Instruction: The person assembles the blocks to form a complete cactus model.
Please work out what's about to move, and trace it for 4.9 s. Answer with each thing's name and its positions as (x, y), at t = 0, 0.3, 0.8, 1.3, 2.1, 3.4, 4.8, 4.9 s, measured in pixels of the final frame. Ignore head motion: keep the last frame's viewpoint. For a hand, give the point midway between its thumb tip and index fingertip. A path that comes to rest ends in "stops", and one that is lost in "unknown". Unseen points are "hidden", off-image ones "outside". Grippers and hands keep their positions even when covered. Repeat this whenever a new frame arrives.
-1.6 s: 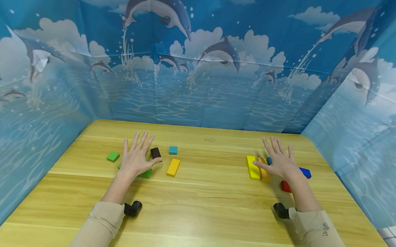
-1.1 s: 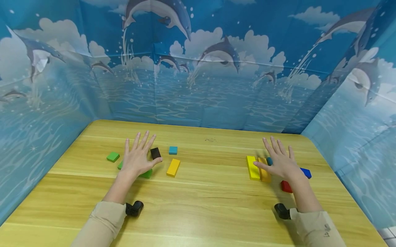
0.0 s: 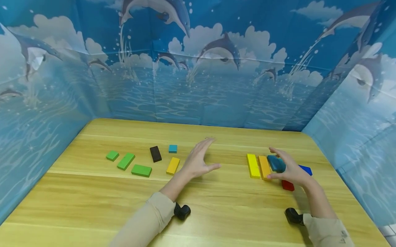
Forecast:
long yellow block: (253, 165) (253, 165) (253, 165) (253, 165) (254, 165) (246, 172) (217, 217) (217, 218)
left hand: (224, 152) (241, 158) (254, 163) (258, 164) (259, 164) (250, 171) (223, 217) (223, 218)

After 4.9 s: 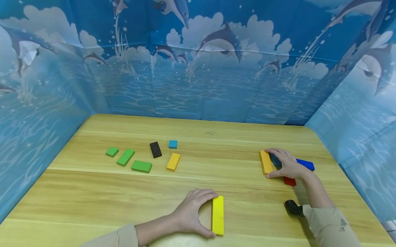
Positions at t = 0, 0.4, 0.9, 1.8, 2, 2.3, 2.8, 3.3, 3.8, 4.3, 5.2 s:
long orange block: hidden (266, 162) (266, 163) (238, 165) (229, 170) (221, 176) (218, 178) (217, 178) (217, 179) (216, 181) (215, 187)

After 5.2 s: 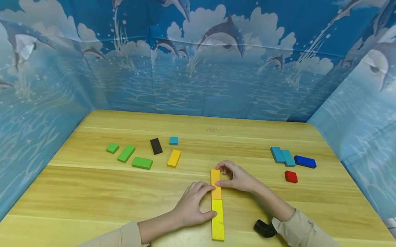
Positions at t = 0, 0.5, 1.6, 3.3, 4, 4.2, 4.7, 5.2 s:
small red block: (291, 176) (291, 176) (291, 176) (291, 176) (291, 175) (288, 174) (259, 161) (230, 156)
right hand: (222, 176) (223, 176) (239, 168) (298, 175) (299, 175) (295, 174) (266, 162) (237, 157)

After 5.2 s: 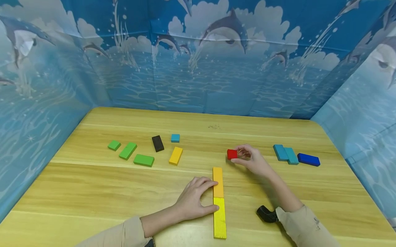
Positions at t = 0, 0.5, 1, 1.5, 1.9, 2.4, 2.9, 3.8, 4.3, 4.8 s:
small red block: (232, 154) (220, 158) (217, 158) (217, 159) (217, 162) stops
right hand: (239, 155) (226, 158) (223, 160) (223, 157) (224, 159) (224, 160) (224, 161) (231, 156) (274, 148) (306, 151)

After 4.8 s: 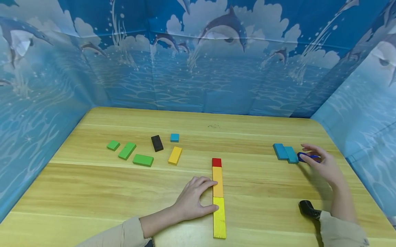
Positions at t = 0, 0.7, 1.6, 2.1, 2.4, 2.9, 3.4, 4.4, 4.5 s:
dark blue block: (308, 158) (308, 158) (310, 158) (307, 150) (291, 149) (258, 157) (240, 170) (233, 176) (233, 177)
right hand: (306, 150) (321, 158) (319, 158) (316, 153) (301, 152) (268, 158) (250, 171) unknown

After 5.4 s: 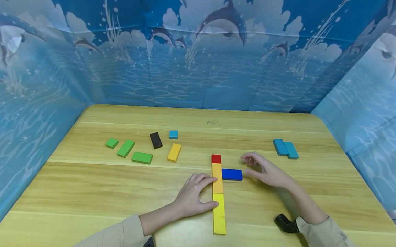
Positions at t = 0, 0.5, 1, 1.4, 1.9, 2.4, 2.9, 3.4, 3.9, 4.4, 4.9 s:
teal rectangular block: (291, 150) (291, 150) (291, 150) (291, 150) (291, 149) (291, 151) (293, 149) (277, 142) (253, 144) (240, 150) (238, 154)
right hand: (250, 164) (289, 144) (299, 148) (297, 148) (297, 148) (298, 149) (300, 148) (283, 142) (260, 144) (246, 151) (243, 155)

